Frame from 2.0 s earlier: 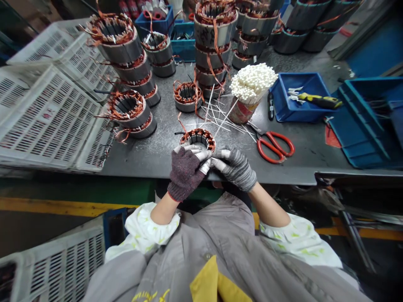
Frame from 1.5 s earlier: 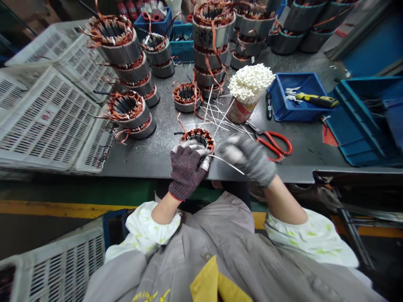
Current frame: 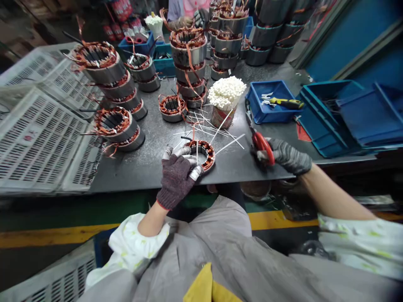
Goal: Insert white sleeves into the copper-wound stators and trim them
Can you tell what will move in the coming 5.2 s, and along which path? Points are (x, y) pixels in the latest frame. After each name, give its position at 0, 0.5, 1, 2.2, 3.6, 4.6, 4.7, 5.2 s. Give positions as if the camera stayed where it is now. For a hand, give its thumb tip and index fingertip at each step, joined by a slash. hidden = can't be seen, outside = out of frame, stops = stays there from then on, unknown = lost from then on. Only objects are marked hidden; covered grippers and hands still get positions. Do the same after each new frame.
copper-wound stator: (199, 157) (194, 152) (193, 153) (190, 157) (184, 160) (100, 116) (96, 116) (98, 112)
red-handled scissors: (259, 141) (252, 160) (221, 161) (225, 164) (233, 142) stops
thin white sleeve: (230, 143) (220, 142) hidden hidden hidden hidden hidden hidden
left hand: (199, 167)/(198, 167) (191, 162)/(190, 163) (191, 163)/(190, 164) (178, 161)/(181, 157) (198, 176)/(188, 167) (123, 124)/(106, 120) (128, 113)/(111, 107) (179, 118)/(174, 114)
right hand: (255, 152)/(253, 150) (241, 163)/(239, 155) (214, 172)/(219, 154) (221, 176)/(225, 159) (235, 145)/(236, 140) stops

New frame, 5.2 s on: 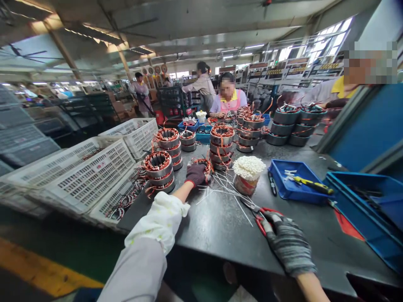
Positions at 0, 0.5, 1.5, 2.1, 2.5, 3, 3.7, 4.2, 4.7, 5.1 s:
copper-wound stator: (201, 169) (204, 179) (215, 212) (216, 215) (217, 215) stops
red-handled scissors: (259, 216) (257, 217) (268, 221) stops
thin white sleeve: hidden hidden hidden hidden hidden hidden (234, 222) (235, 245) stops
right hand: (264, 220)/(264, 214) (261, 226)/(260, 213) (219, 230)/(216, 221) (243, 203)/(240, 203) (263, 171)/(264, 169) (274, 171)/(277, 169) (249, 245)/(244, 233) (256, 286)/(248, 288) (246, 267)/(238, 270) (251, 277)/(243, 274)

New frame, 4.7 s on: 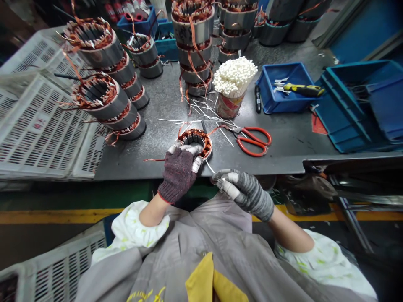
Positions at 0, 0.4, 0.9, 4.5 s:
thin white sleeve: (210, 167) (212, 168) (209, 153) (209, 164)
left hand: (200, 159)/(200, 149) (198, 156)/(199, 148) (201, 153)/(201, 146) (201, 164)/(200, 160)
right hand: (223, 181)/(216, 184) (227, 186)/(220, 187) (209, 156)/(210, 156) (213, 166)/(211, 171)

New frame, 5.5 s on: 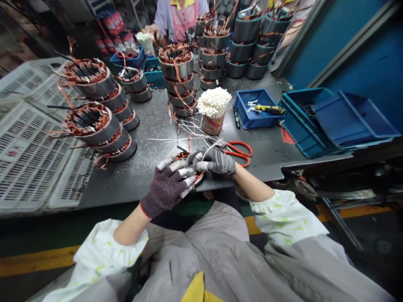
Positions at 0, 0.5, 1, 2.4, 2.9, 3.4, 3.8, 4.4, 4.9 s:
copper-wound stator: (187, 168) (184, 168) (184, 162) (181, 162) (183, 162) (182, 161) (181, 161) (181, 165) (179, 166)
thin white sleeve: (211, 148) (202, 144) (200, 137) (199, 140) (200, 139) (200, 138) (196, 132) hidden hidden
thin white sleeve: hidden hidden (212, 151) (194, 172) (199, 164) (203, 173) (203, 162) (204, 146) (197, 140)
left hand: (190, 186)/(196, 181) (188, 184)/(194, 178) (187, 176)/(192, 168) (190, 176)/(193, 168) (191, 173)/(190, 169) (192, 171)/(188, 172) (170, 180)/(176, 171) (179, 184)/(187, 176) (185, 180)/(189, 173)
right hand: (197, 170)/(193, 170) (219, 105)/(223, 105) (222, 170)/(220, 170) (195, 173)/(195, 172) (198, 158)/(199, 167) (187, 168)/(186, 166) (186, 175)/(180, 167) (218, 127)/(216, 128) (228, 103)/(228, 109)

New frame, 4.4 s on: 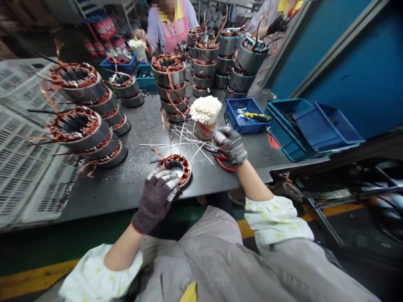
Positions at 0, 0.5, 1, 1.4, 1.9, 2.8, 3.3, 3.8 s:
thin white sleeve: (197, 152) (191, 147) (191, 144) stops
thin white sleeve: hidden hidden hidden (204, 158) (190, 187) (190, 188) (188, 188) (180, 183)
left hand: (173, 191)/(181, 183) (178, 186)/(182, 180) (179, 181)/(181, 173) (178, 182)/(181, 175) (178, 182)/(180, 176) (179, 182)/(180, 176) (179, 182)/(180, 176) (177, 181)/(179, 172)
right hand: (211, 134)/(209, 135) (219, 112)/(219, 117) (216, 110)/(214, 110) (221, 166)/(213, 162) (207, 209)/(197, 212) (204, 207)/(195, 211) (203, 205)/(195, 211) (190, 188)/(182, 193)

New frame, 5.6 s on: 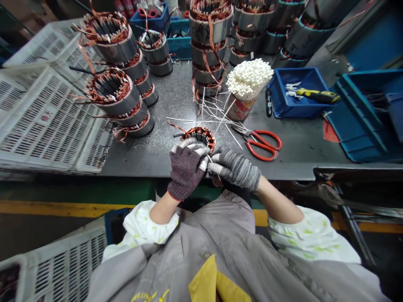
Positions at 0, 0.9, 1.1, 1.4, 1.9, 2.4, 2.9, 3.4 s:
copper-wound stator: (199, 143) (212, 152) (209, 151) (208, 148) (207, 147) (206, 146) (206, 148) (197, 141)
red-handled scissors: (256, 141) (256, 141) (254, 141) (275, 145) (234, 160) (240, 153) (238, 165) (255, 140)
thin white sleeve: (210, 159) (245, 146) (242, 143) (241, 138) hidden hidden hidden hidden
left hand: (206, 158)/(207, 151) (214, 164)/(212, 164) (205, 160)/(203, 151) (208, 159)/(207, 158) (205, 157)/(204, 156) (204, 158)/(204, 157) (194, 152)/(198, 148) (207, 156)/(204, 141)
right hand: (213, 161)/(212, 165) (255, 141)/(265, 133) (253, 149)/(263, 141) (262, 159)/(264, 147) (227, 168)/(237, 149) (235, 155)/(244, 146) (233, 172)/(241, 162) (254, 140)/(259, 137)

